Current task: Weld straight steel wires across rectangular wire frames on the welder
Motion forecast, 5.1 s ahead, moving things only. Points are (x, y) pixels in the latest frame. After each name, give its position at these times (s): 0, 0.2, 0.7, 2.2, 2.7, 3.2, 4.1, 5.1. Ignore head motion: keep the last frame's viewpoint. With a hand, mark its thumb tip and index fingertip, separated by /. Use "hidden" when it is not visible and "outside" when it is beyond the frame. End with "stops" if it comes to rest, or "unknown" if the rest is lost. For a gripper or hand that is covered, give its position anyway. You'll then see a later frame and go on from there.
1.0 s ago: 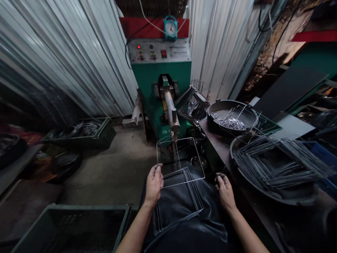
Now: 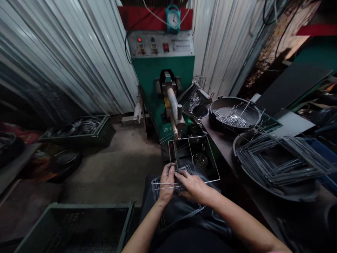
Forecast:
rectangular wire frame: (193, 160) (197, 159) (199, 160) (200, 160) (197, 165) (183, 171) (175, 169) (173, 169)
few straight steel wires: (170, 186) (174, 183) (174, 184) (180, 180) (230, 165) (221, 168) (211, 170) (182, 176)
right hand: (181, 194)/(172, 174) (185, 188)/(177, 171) (187, 188)/(179, 172) (190, 188)/(185, 168) (223, 168)/(223, 162) (218, 169)/(218, 165) (210, 171)/(210, 166) (191, 192)/(182, 170)

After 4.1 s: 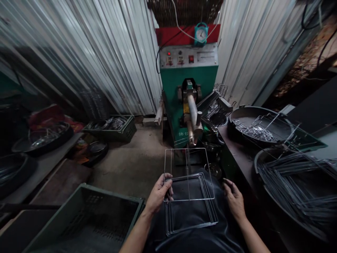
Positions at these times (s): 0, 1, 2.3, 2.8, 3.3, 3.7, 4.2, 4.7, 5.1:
rectangular wire frame: (188, 174) (186, 174) (184, 173) (183, 174) (185, 173) (184, 172) (184, 170) (183, 167) (187, 149)
few straight steel wires: (226, 184) (194, 183) (194, 184) (194, 182) (193, 179) (193, 178) (193, 176) (203, 165) hidden
left hand: (171, 179)/(171, 178) (171, 177)/(171, 175) (169, 177)/(168, 175) (169, 178)/(168, 176) (170, 176)/(170, 174) (170, 176)/(170, 174) (170, 175)/(169, 173) (170, 171)/(169, 170) (174, 150)/(173, 150)
right hand: (225, 185)/(224, 180) (202, 202)/(194, 177) (204, 198)/(196, 177) (205, 198)/(196, 178) (205, 198)/(197, 176) (205, 197)/(197, 175) (206, 196)/(201, 174) (198, 167)/(199, 166) (199, 146)/(200, 148)

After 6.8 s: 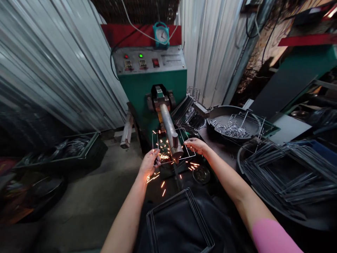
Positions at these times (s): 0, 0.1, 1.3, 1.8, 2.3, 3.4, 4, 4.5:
rectangular wire frame: (172, 146) (172, 147) (183, 148) (187, 147) (189, 145) hidden hidden hidden
small stack of rectangular wire frames: (178, 226) (178, 226) (178, 226) (178, 226) (178, 226) (178, 226) (184, 233) (181, 234)
left hand: (160, 150)/(159, 152) (160, 150)/(159, 152) (172, 152)/(170, 153) (176, 150)/(173, 152) (177, 150)/(174, 152) (154, 183)/(151, 180) (159, 216)/(161, 206) (149, 221)/(154, 217)
right hand: (183, 143)/(186, 144) (183, 143)/(186, 144) (194, 144)/(196, 145) (198, 143)/(200, 144) (199, 144)/(200, 144) (190, 163)/(190, 161) (208, 199)/(205, 195) (205, 221)/(199, 214)

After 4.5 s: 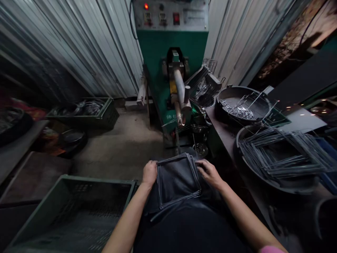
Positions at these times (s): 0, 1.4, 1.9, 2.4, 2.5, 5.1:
rectangular wire frame: hidden (196, 152) (198, 151) (200, 147) (201, 147) hidden
left hand: (156, 164)/(159, 163) (183, 148)/(178, 144) unknown
right hand: (199, 168)/(195, 163) (184, 182)/(179, 167) (184, 176)/(179, 163) (186, 171)/(181, 157) (186, 170)/(181, 156) (219, 153)/(217, 151)

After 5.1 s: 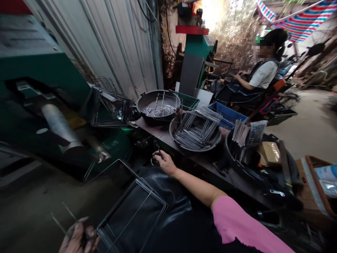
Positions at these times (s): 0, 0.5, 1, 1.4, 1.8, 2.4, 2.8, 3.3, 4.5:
rectangular wire frame: hidden hidden hidden (103, 195) (113, 187) (114, 181) (114, 179) (105, 169) (99, 140)
bunch of straight steel wires: hidden hidden (179, 168) (125, 199) (129, 206) (130, 197) (130, 194) (128, 169) (120, 140)
right hand: (154, 158)/(152, 157) (181, 174)/(179, 173) (186, 171)/(182, 168) (134, 204)/(116, 190) (133, 205)/(113, 201) (133, 199)/(115, 194) (131, 197)/(114, 192) (133, 169)/(134, 170) (119, 143)/(122, 142)

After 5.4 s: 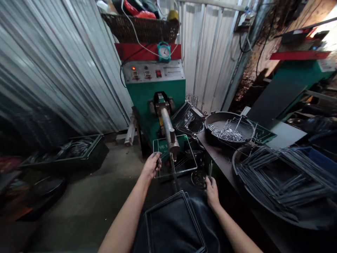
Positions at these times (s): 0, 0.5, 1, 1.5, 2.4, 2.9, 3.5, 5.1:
rectangular wire frame: (174, 156) (168, 183) (161, 188) (163, 187) (164, 200) (165, 198) (165, 198) (159, 154)
bunch of straight steel wires: (211, 173) (214, 183) (198, 191) (184, 221) (184, 225) (183, 219) (184, 218) hidden
left hand: (161, 153)/(161, 156) (152, 181)/(153, 182) (145, 187)/(146, 187) (147, 185)/(147, 185) (147, 198)/(148, 198) (148, 194)/(149, 194) (149, 195)/(150, 195) (146, 152)/(146, 153)
right hand: (208, 175)/(205, 174) (213, 176)/(211, 172) (194, 196)/(190, 186) (189, 212)/(178, 199) (191, 224)/(180, 211) (190, 221)/(182, 209) (192, 223)/(184, 211) unknown

